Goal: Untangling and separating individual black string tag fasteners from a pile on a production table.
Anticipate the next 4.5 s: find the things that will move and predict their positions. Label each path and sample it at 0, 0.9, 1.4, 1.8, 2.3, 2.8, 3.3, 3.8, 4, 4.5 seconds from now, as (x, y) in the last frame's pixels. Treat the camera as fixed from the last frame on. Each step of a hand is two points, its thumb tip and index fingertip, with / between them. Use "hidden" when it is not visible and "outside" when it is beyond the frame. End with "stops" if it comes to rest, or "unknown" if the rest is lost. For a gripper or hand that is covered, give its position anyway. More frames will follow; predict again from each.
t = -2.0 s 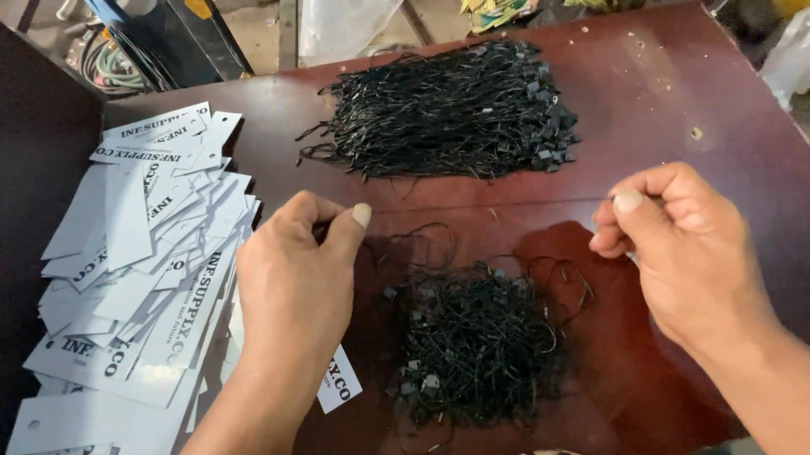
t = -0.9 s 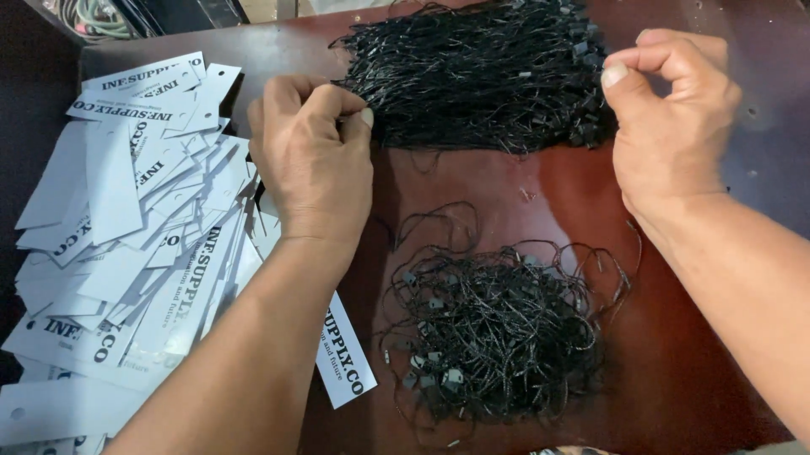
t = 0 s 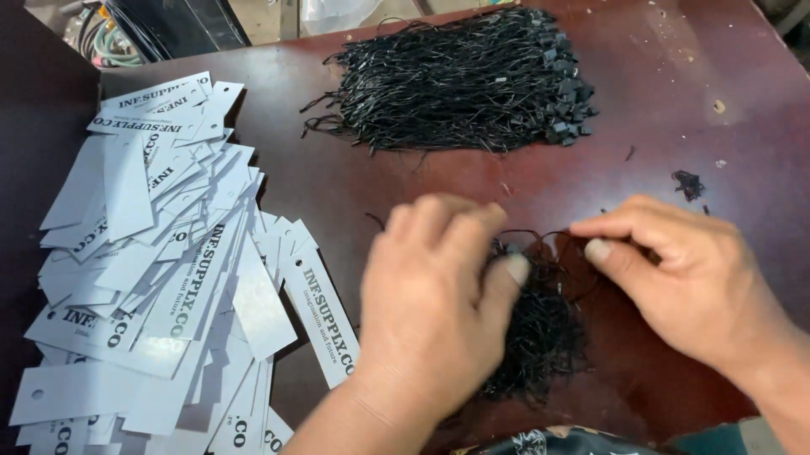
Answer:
black string tag fastener: hidden hidden (565, 261) (564, 257) (557, 246) (565, 248) (586, 254) (571, 239) (589, 250) (579, 243)
left hand: (518, 260)/(500, 216) (480, 235)/(492, 225) (437, 187)/(476, 172) (569, 290)/(551, 227) (512, 247)/(517, 266) (561, 307)/(575, 211) (559, 271)/(558, 273) (552, 270)/(556, 219) (575, 281)/(571, 280) (565, 268)/(552, 276)
right hand: (592, 248)/(575, 234) (557, 267)/(568, 264) (583, 259)/(578, 261) (574, 256)/(564, 238) (602, 234)/(590, 237) (581, 261)/(577, 232) (610, 233)/(624, 227) (595, 241)/(611, 232) (605, 233)/(625, 225) (602, 231)/(618, 224)

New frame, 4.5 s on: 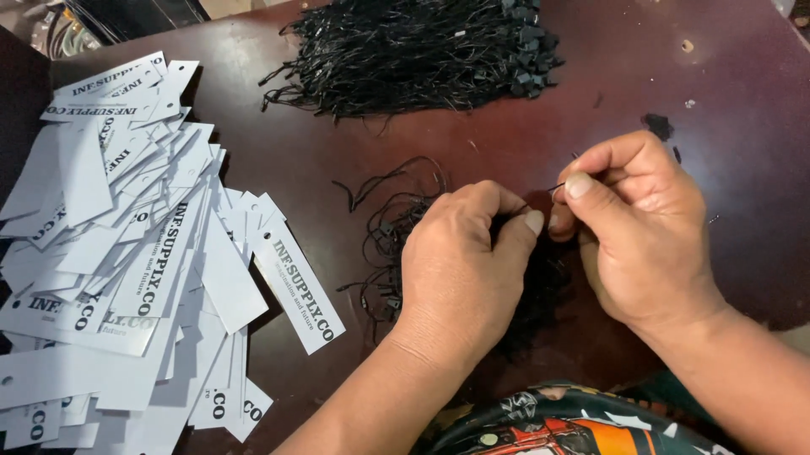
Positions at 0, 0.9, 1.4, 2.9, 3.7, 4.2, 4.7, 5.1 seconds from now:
black string tag fastener: (544, 193) (541, 189) (555, 187) (541, 179) (527, 174) (528, 162) (495, 171) (475, 177)
left hand: (530, 218)/(519, 228) (510, 207)/(506, 154) (528, 211)/(505, 167) (531, 199)/(527, 220) (474, 170)/(490, 212) (454, 179)/(479, 191) (380, 175)/(391, 202) (343, 179)/(359, 201)
right hand: (567, 180)/(582, 171) (566, 187)/(579, 179) (586, 171)/(601, 160) (568, 173)/(582, 167) (589, 158)/(587, 160) (610, 151)/(597, 155) (610, 159)/(610, 156) (600, 170)/(607, 158)

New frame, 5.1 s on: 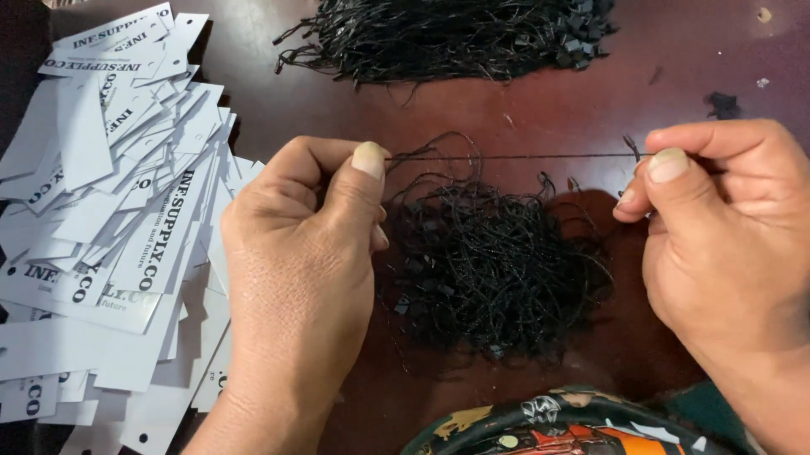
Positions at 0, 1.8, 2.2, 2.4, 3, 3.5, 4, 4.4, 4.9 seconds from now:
black string tag fastener: (516, 157) (479, 5) hidden hidden hidden hidden hidden hidden hidden
left hand: (370, 151)/(386, 178) (343, 27)/(335, 12) (384, 107)/(366, 75) (448, 145)/(433, 104) (508, 212)/(488, 192) (498, 207)/(488, 181) (531, 251)/(514, 249) (528, 245)/(511, 243) (523, 247)/(514, 241)
right hand: (659, 154)/(668, 141) outside (671, 15)/outside (637, 106)/(636, 89) (579, 247)/(572, 217) (582, 232)/(581, 225) (582, 224)/(574, 209) (578, 239)/(561, 215) (602, 236)/(592, 232)

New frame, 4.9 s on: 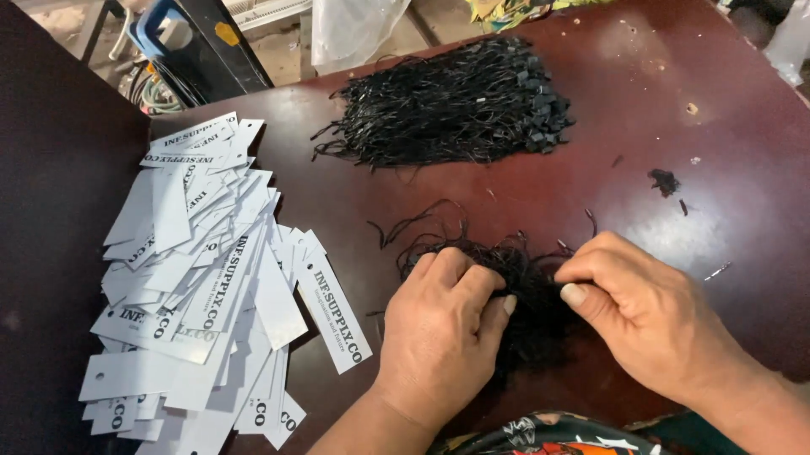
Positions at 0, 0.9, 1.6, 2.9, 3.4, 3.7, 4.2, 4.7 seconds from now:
black string tag fastener: hidden hidden hidden (567, 232) (573, 243) (571, 247) (551, 235) (556, 237)
left hand: (504, 296)/(495, 292) (507, 297)/(492, 298) (510, 293)/(493, 296) (555, 238)/(562, 235) (561, 234)/(546, 254) (567, 238)/(547, 254) (529, 207)/(514, 207) (545, 224)/(541, 210)
right hand: (567, 287)/(563, 284) (598, 290)/(591, 264) (613, 272)/(600, 267) (560, 235)/(581, 227) (566, 243)/(588, 229) (560, 244)/(584, 216) (574, 234)/(572, 224) (549, 238)/(552, 216)

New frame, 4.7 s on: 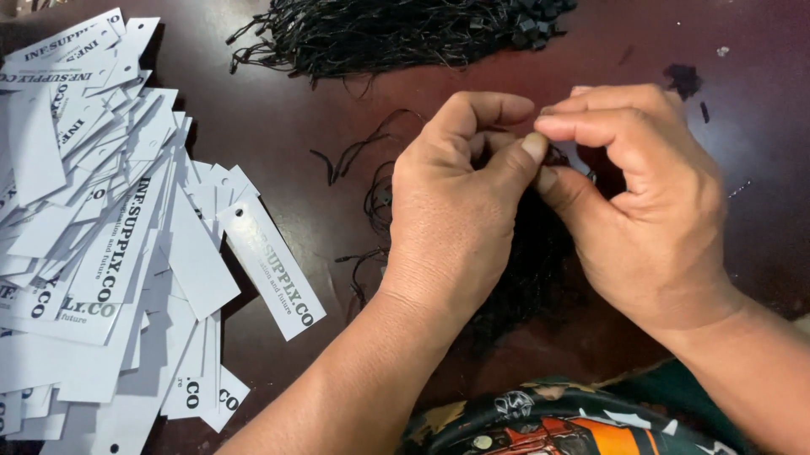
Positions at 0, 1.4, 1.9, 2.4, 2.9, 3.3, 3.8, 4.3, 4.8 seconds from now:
black string tag fastener: (552, 154) (564, 132) (567, 119) (539, 108) (539, 110) (540, 109) (503, 115) (485, 135) (477, 143)
left hand: (538, 137)/(533, 119) (520, 150)/(507, 168) (523, 125)/(506, 165) (473, 106)/(472, 130) (464, 101)/(463, 125) (449, 93)/(445, 130) (352, 118)/(354, 148) (329, 140)/(325, 199) (311, 165)/(330, 183)
right hand: (542, 157)/(548, 125) (619, 115)/(615, 109) (630, 109)/(627, 108) (613, 115)/(607, 115) (624, 112)/(623, 110) (641, 108)/(626, 112) (649, 106)/(663, 97) (632, 118)/(646, 103) (646, 108)/(647, 107)

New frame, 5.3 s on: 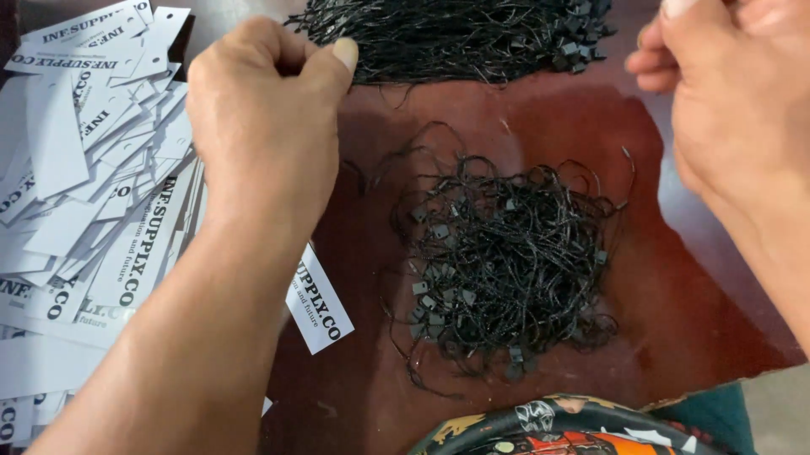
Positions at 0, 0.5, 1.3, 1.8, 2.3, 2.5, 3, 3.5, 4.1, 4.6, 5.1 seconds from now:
black string tag fastener: (504, 32) (477, 17) (471, 27) hidden hidden hidden hidden hidden hidden hidden hidden
black string tag fastener: hidden hidden hidden hidden hidden hidden hidden hidden (581, 123) (580, 107) (560, 141)
left hand: (343, 48)/(322, 89) (334, 26)/(327, 53) (320, 31)/(322, 48) (283, 29)/outside (492, 270)/(485, 243) (485, 245)/(479, 230) (526, 342)/(521, 337) (521, 297)/(509, 322) (570, 84)/(541, 200) (683, 146)/(607, 29) (518, 173)/(514, 185)
right hand: outside/(658, 31) (670, 4)/outside (596, 6)/(605, 4) (707, 45)/(707, 15) (587, 258)/(571, 237) (585, 341)/(583, 299) (599, 269)/(598, 261) (649, 236)/(651, 219) (572, 119)/(592, 104) (585, 70)/(603, 55) (615, 115)/(637, 99)

